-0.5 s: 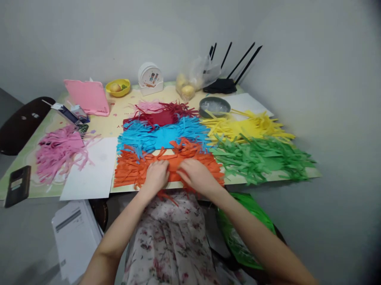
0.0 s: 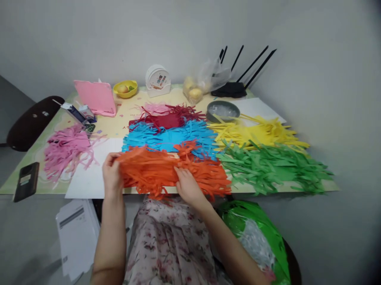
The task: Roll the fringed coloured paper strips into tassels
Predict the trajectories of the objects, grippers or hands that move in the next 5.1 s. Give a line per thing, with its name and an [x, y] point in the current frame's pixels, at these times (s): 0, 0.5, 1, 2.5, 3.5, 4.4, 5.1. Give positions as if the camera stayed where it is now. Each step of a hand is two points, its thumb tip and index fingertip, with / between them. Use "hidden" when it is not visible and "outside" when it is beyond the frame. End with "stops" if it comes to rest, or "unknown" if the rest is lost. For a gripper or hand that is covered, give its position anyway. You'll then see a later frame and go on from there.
orange fringed paper sheet: [149, 168] [162, 168] [176, 167] [175, 151] [176, 162] stops
right hand: [179, 181]/[173, 168] [189, 174]/[183, 169] [189, 171]/[179, 162] [207, 145]/[190, 151] [196, 152]/[195, 151] [191, 155]/[191, 156] [190, 161]/[186, 160]

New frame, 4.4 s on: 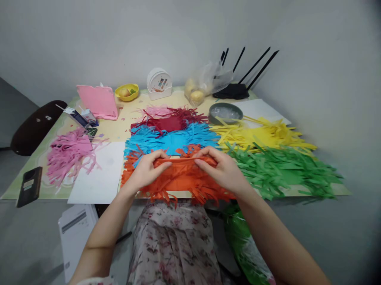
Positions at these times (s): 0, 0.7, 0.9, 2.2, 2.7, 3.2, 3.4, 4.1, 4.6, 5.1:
orange fringed paper sheet: [182, 168] [180, 168] [181, 166] [177, 172] [174, 167] [181, 140] [177, 135] [176, 144] [167, 158] [165, 169]
left hand: [171, 162]/[167, 164] [170, 165]/[167, 166] [170, 166]/[171, 162] [172, 174]/[176, 177] [168, 168]/[175, 168] [177, 133]/[181, 132] [164, 125]/[168, 128] [172, 131]/[173, 134] [166, 152]/[167, 154] [165, 164]/[164, 165]
right hand: [195, 161]/[195, 161] [194, 166]/[190, 165] [194, 166]/[191, 165] [193, 182]/[180, 176] [174, 178]/[171, 176] [183, 132]/[179, 130] [213, 99]/[210, 101] [206, 104]/[206, 105] [168, 150]/[168, 152] [164, 160]/[165, 161]

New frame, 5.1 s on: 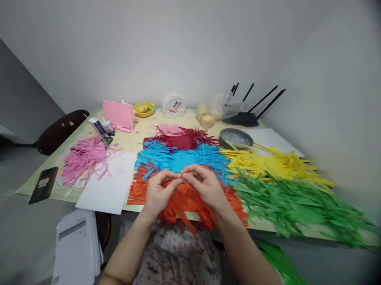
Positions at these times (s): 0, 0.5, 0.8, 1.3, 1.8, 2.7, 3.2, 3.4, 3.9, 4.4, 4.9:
orange fringed paper sheet: [182, 184] [184, 182] [178, 177] [101, 141] [121, 140] [118, 144] stops
large pink fringed paper stack: [85, 158] [85, 158] [85, 158] [85, 158] [85, 158] [85, 158] [82, 162] [82, 162] [71, 149] [127, 157] [170, 172]
left hand: [181, 179]/[180, 180] [186, 181]/[185, 177] [178, 178]/[178, 177] [109, 139]/[111, 138] [128, 144]/[129, 141] [161, 185]/[164, 183] [102, 161]/[99, 157] [99, 160]/[95, 157] [53, 150]/[53, 150] [118, 143]/[116, 140] [175, 148]/[169, 145]
right hand: [181, 175]/[181, 176] [186, 174]/[185, 177] [186, 167]/[184, 171] [185, 177]/[182, 176] [193, 210]/[188, 204] [197, 205]/[196, 209] [186, 199]/[183, 197] [179, 197]/[176, 196] [129, 160]/[129, 162] [117, 144]/[117, 129] [173, 156]/[172, 139]

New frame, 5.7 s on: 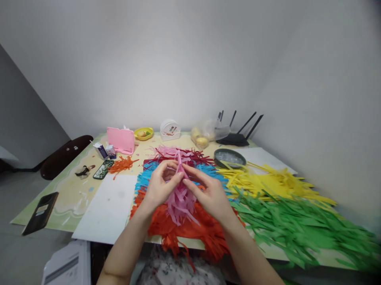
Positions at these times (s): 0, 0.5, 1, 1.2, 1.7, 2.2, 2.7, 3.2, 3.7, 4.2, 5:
left hand: [184, 173]/[179, 171] [178, 176]/[176, 177] [177, 179]/[175, 179] [177, 180]/[176, 181] [176, 179]/[176, 183] [175, 179]/[176, 183] [174, 179]/[175, 183] [175, 180]/[176, 184] [175, 179]/[175, 183] [177, 180]/[176, 181] [174, 179]/[175, 181]
right hand: [184, 180]/[179, 166] [184, 182]/[178, 169] [184, 184]/[175, 171] [184, 183]/[176, 171] [180, 184]/[179, 173] [185, 181]/[179, 174] [188, 181]/[180, 173] [185, 183]/[179, 183] stops

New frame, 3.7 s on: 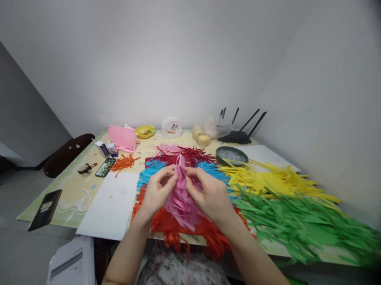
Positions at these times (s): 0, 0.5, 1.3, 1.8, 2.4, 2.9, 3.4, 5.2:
large pink fringed paper stack: [183, 195] [184, 195] [183, 196] [182, 195] [178, 186] [178, 176] [141, 139] [163, 137]
left hand: [178, 176]/[178, 180] [180, 177]/[179, 178] [177, 176]/[178, 178] [176, 175]/[178, 178] [168, 167]/[170, 167] [183, 163]/[184, 162] [135, 126]/[134, 121] [163, 121]/[162, 124]
right hand: [188, 179]/[184, 177] [188, 177]/[184, 178] [183, 180]/[181, 178] [188, 177]/[183, 179] [187, 164]/[179, 161] [179, 161]/[173, 159] [186, 140]/[184, 140] [165, 133]/[162, 125]

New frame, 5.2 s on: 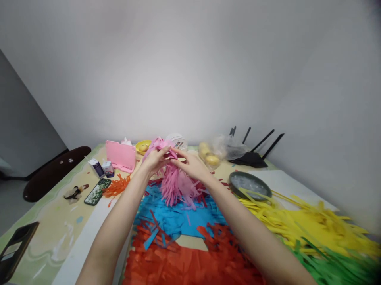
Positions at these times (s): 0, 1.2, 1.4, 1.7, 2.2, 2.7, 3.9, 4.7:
large pink fringed paper stack: [170, 165] [173, 214] [174, 215] [176, 216] [178, 217] [177, 218] stops
left hand: [171, 145]/[169, 148] [205, 233]/[198, 213] [206, 237]/[198, 216] [206, 237]/[199, 214] [209, 238]/[202, 212] [210, 242]/[204, 225] [208, 239]/[201, 220] [207, 237]/[199, 226]
right hand: [172, 159]/[168, 148] [198, 245]/[183, 211] [203, 252]/[187, 215] [207, 252]/[190, 214] [205, 249]/[188, 215] [204, 245]/[186, 213] [202, 248]/[184, 213] [202, 243]/[182, 212]

